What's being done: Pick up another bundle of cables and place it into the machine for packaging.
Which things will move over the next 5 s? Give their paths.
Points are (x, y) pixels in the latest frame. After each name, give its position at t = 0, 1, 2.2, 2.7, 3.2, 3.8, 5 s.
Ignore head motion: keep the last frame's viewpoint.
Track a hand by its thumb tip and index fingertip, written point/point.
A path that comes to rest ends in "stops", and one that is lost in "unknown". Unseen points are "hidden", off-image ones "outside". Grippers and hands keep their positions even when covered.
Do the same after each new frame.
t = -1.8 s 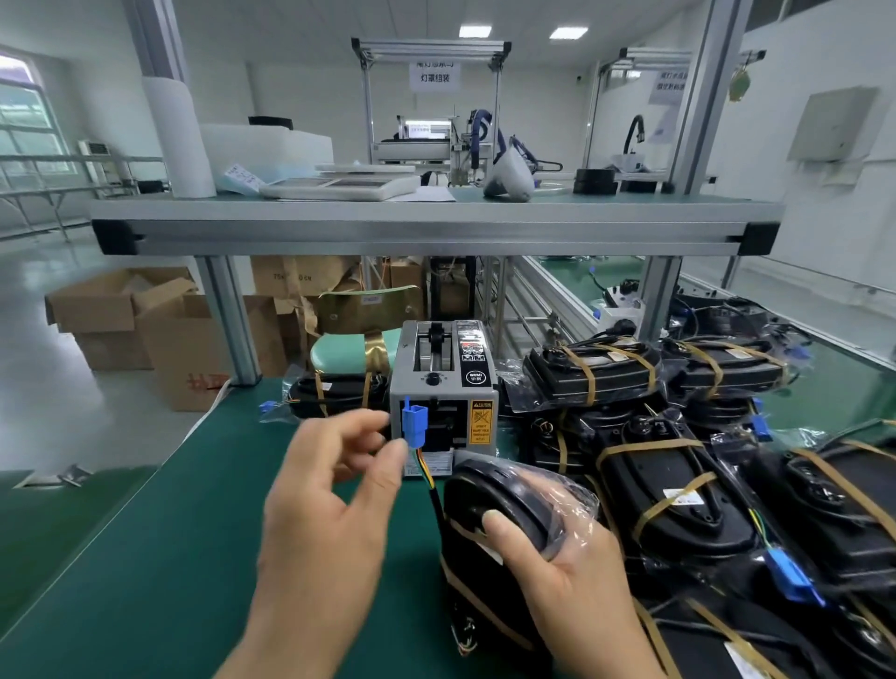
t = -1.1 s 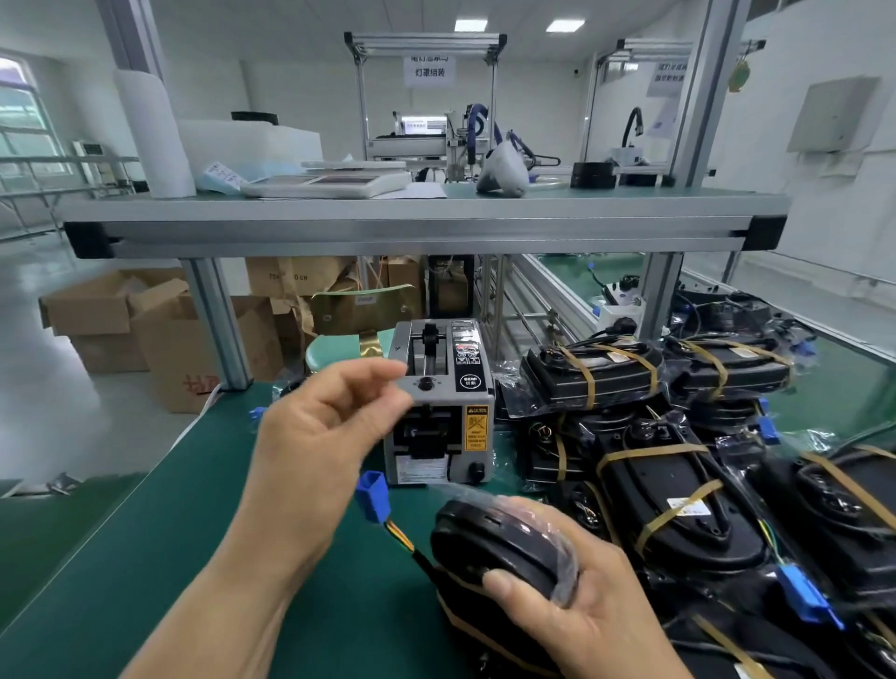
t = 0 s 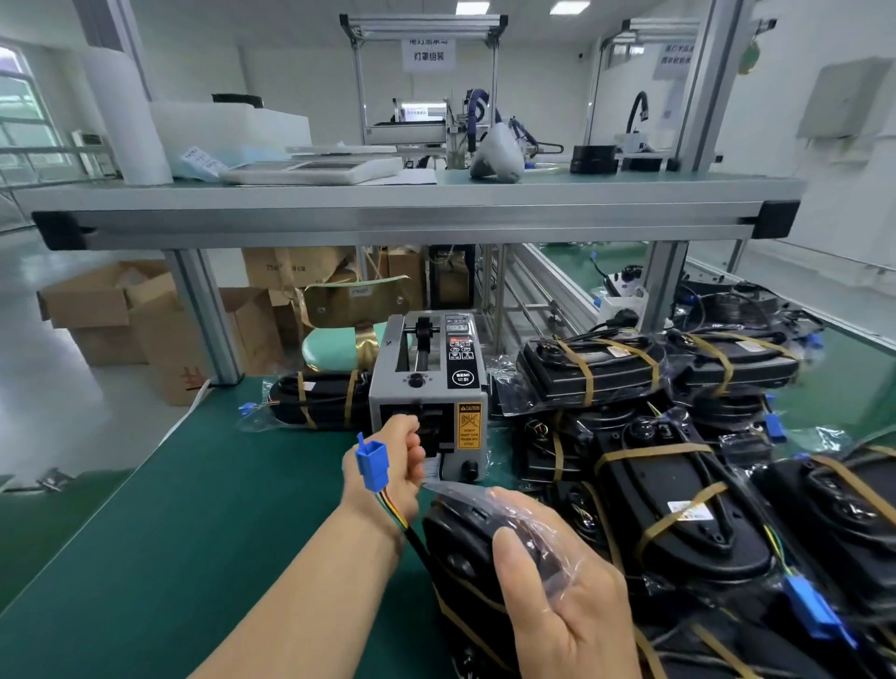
black bagged unit with banded cable and blue connector: (483, 574) (462, 600) (459, 602) (458, 605) (480, 574) (469, 572) (469, 580)
left hand: (415, 421)/(411, 431) (448, 530)/(447, 558) (443, 539)/(405, 517) (430, 494)/(421, 499) (453, 628)/(435, 504) (430, 583)/(443, 484) (411, 419)/(413, 425)
right hand: (493, 538)/(477, 499) (523, 513)/(441, 507) (519, 515)/(441, 503) (527, 514)/(448, 501) (563, 536)/(534, 495) (522, 518)/(483, 527) (508, 612)/(508, 568)

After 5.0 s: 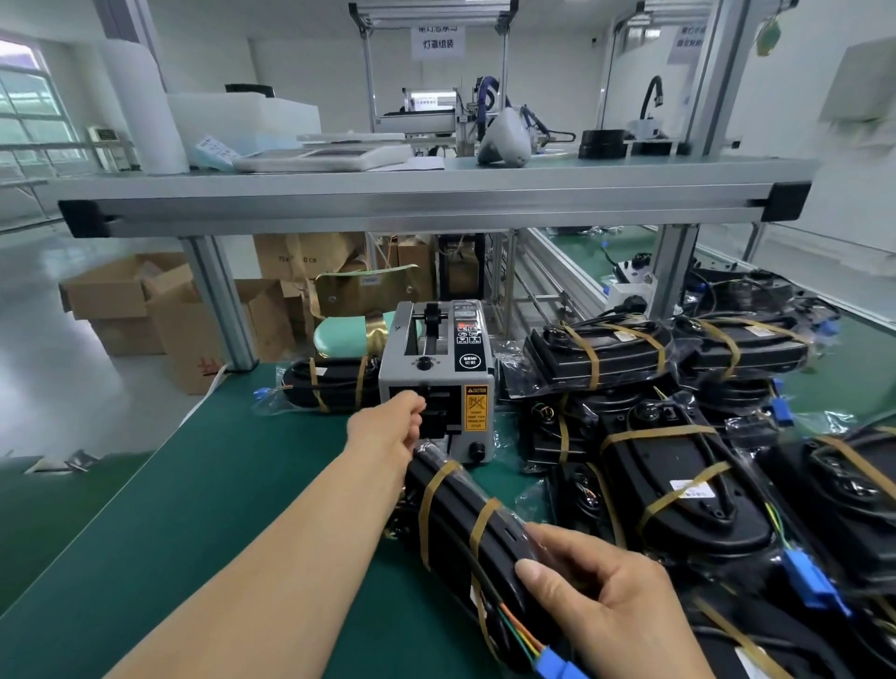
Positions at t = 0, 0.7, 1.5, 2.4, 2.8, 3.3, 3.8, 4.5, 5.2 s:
black bagged unit with banded cable and blue connector: (473, 549) (477, 564) (481, 569) (465, 571) (461, 558) (476, 564) (471, 581) (516, 554) (517, 550)
left hand: (419, 401)/(421, 406) (481, 509)/(482, 533) (482, 523)/(478, 532) (472, 532)/(450, 513) (447, 531)/(447, 522) (404, 466)/(418, 456) (408, 441)/(416, 450) (416, 420)/(421, 429) (429, 405)/(423, 410)
right hand: (511, 579)/(511, 538) (490, 556)/(481, 535) (485, 556)/(482, 530) (478, 550)/(487, 542) (428, 509)/(438, 490) (466, 523)/(479, 529) (404, 503)/(423, 477) (512, 426)/(514, 458) (519, 427)/(524, 464)

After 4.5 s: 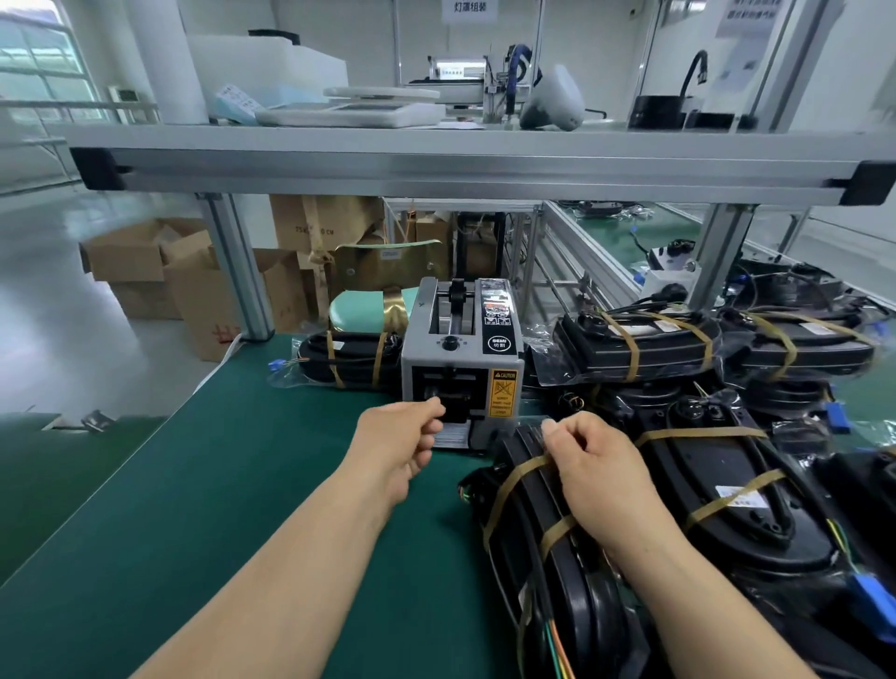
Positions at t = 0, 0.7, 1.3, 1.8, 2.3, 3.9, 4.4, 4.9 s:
black bagged unit with banded cable and blue connector: (543, 553) (545, 549) (540, 552) (537, 554) (538, 553) (545, 510) (564, 500) (561, 501)
left hand: (438, 403)/(443, 412) (453, 388)/(448, 393) (513, 430)/(501, 443) (509, 430)/(496, 444) (507, 431)/(492, 421) (536, 462)/(539, 461) (445, 395)/(450, 406) (450, 385)/(446, 392)
right hand: (545, 416)/(545, 450) (552, 418)/(556, 458) (536, 419)/(548, 461) (531, 415)/(545, 461) (533, 414)/(541, 460) (595, 413)/(547, 413) (679, 444)/(594, 419) (724, 458)/(648, 431)

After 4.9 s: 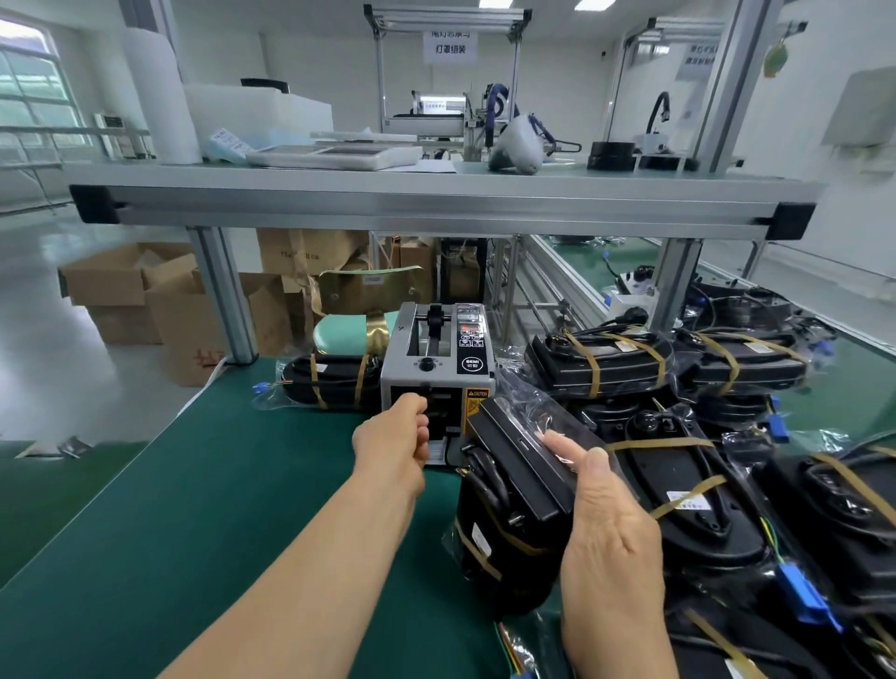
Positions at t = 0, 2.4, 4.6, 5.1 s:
left hand: (426, 403)/(422, 409) (515, 459)/(477, 437) unknown
right hand: (656, 460)/(595, 439) (565, 459)/(509, 434) unknown

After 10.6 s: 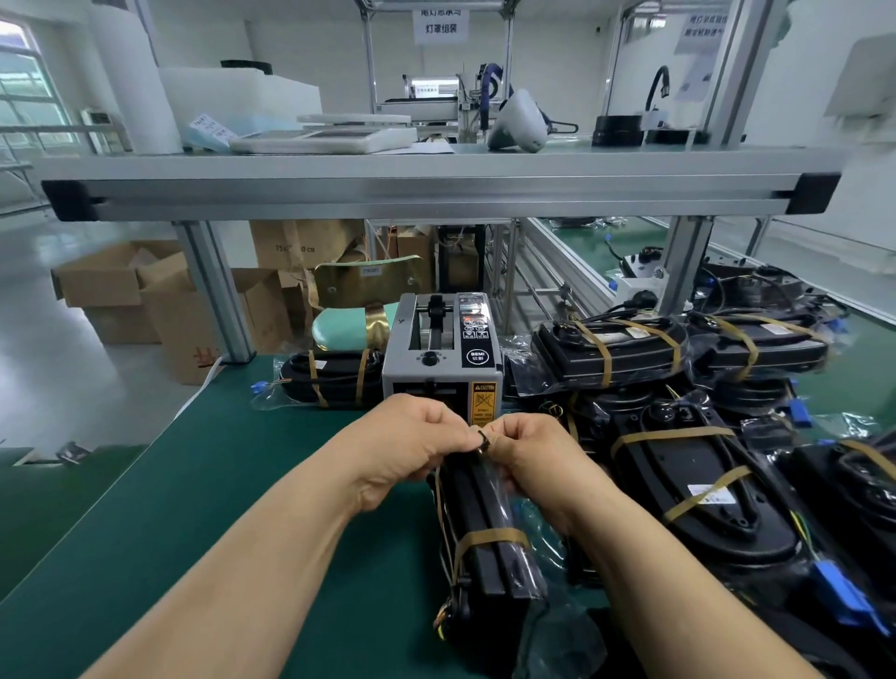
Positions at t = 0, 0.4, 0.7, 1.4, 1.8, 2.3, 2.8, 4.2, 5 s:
black bagged unit with banded cable and blue connector: (486, 546) (489, 548) (487, 549) (488, 549) (491, 551) (491, 554) (515, 547) (194, 372) (228, 379)
left hand: (476, 439)/(469, 445) (467, 455)/(461, 456) (472, 457)/(463, 457) (479, 454)/(462, 450) (477, 438)/(467, 443) (451, 454)/(459, 443) (437, 466)/(415, 403) (159, 368)/(172, 379) (186, 370)/(160, 412)
right hand: (471, 432)/(478, 454) (474, 426)/(485, 454) (471, 427)/(481, 454) (471, 427)/(478, 452) (478, 426)/(488, 454) (453, 439)/(484, 452) (485, 448)/(486, 451) (192, 397)/(236, 370) (247, 414)/(278, 388)

